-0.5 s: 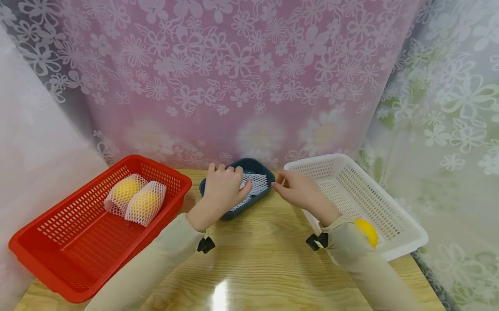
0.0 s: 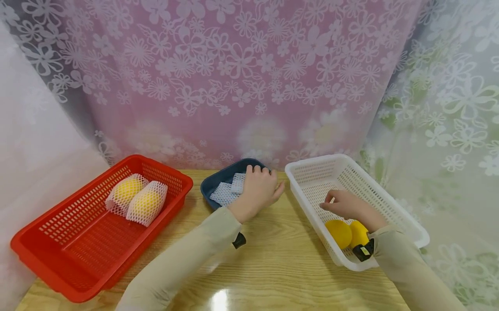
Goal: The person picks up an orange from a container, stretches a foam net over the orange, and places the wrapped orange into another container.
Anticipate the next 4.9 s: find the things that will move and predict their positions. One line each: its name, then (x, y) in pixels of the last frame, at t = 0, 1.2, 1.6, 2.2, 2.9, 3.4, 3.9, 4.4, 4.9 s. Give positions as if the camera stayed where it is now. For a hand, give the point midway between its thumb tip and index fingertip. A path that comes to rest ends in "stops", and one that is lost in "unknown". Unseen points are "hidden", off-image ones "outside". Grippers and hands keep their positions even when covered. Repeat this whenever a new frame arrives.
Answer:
orange: (338, 234) (341, 234) (342, 229) (340, 208) (309, 210) (280, 218) (251, 231) (244, 241) (245, 245)
left hand: (283, 182) (313, 210) (314, 210) (320, 204) (311, 207) (281, 215) (251, 223) (242, 230) (241, 234)
right hand: (327, 207) (332, 232) (336, 225) (335, 208) (309, 209) (276, 218) (251, 227) (244, 237) (246, 241)

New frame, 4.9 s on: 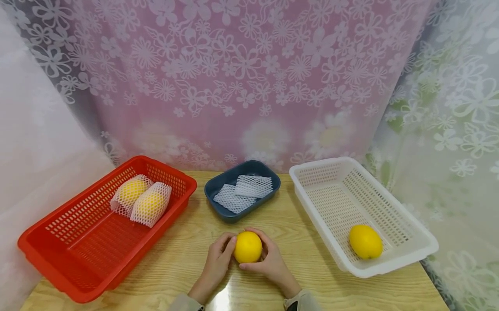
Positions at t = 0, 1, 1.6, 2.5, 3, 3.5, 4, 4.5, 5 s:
white foam net: (253, 186) (253, 186) (253, 186) (253, 186) (248, 185) (247, 186) (246, 184) (248, 173) (253, 185)
left hand: (244, 237) (255, 246) (255, 248) stops
right hand: (249, 244) (250, 247) (258, 240) (257, 192) (254, 192) (259, 191) (260, 184) (261, 175) (267, 192)

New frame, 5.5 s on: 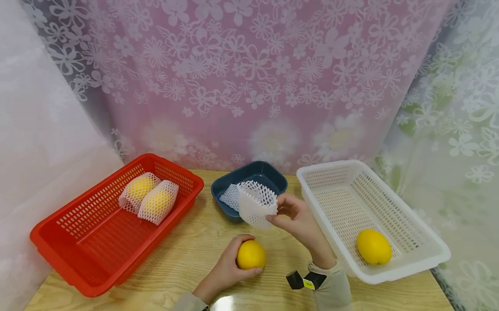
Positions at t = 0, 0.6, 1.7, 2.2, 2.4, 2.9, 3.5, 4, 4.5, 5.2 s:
white foam net: (257, 205) (247, 222) (259, 255) (235, 254) (237, 249) (253, 250) (251, 253) (252, 257) stops
left hand: (262, 250) (247, 225) (249, 231) unknown
right hand: (276, 214) (269, 231) (261, 230) (267, 246) (270, 242) (275, 231) (268, 230) (263, 235) (262, 240) (261, 240)

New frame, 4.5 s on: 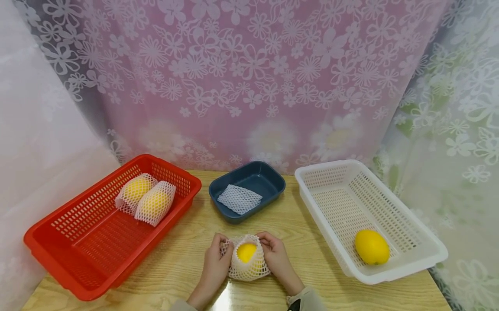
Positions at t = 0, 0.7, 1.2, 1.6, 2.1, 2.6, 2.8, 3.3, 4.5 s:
orange: (249, 258) (250, 258) (249, 256) (243, 241) (243, 240) (236, 239) (236, 241) (237, 247) (248, 239)
white foam net: (248, 259) (251, 259) (249, 256) (246, 244) (246, 243) (239, 243) (238, 243) (238, 251) (247, 240)
left hand: (236, 242) (255, 246) (260, 254) (254, 239) (252, 238) (243, 234) (242, 235) (237, 231) (239, 230)

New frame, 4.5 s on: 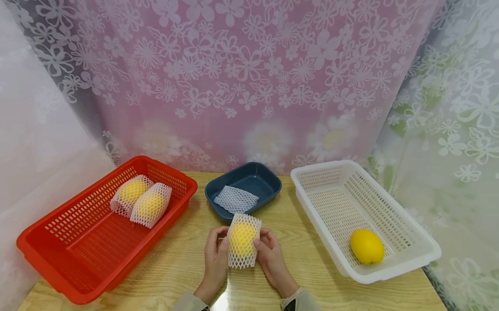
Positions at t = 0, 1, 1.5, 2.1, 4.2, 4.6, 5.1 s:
orange: (243, 239) (234, 242) (193, 241) (95, 210) (108, 230) (112, 233) (112, 233)
white foam net: (243, 241) (235, 243) (195, 243) (98, 212) (105, 234) (108, 237) (108, 237)
left hand: (235, 231) (242, 234) (200, 233) (110, 206) (121, 213) (149, 213) (213, 214)
right hand: (259, 235) (257, 236) (225, 221) (181, 214) (182, 211) (198, 204) (241, 200)

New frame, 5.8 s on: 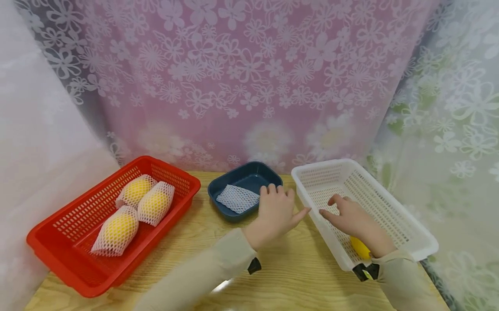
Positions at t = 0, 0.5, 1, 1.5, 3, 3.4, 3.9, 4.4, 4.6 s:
orange: (364, 244) (364, 244) (361, 241) (359, 229) (280, 213) (256, 228) (243, 242) (246, 245) (246, 246)
left hand: (302, 203) (322, 220) (327, 225) (328, 226) (285, 213) (265, 225) (253, 239) (255, 244) (256, 244)
right hand: (329, 208) (358, 226) (355, 233) (356, 221) (282, 214) (260, 228) (256, 240) (260, 243) (261, 243)

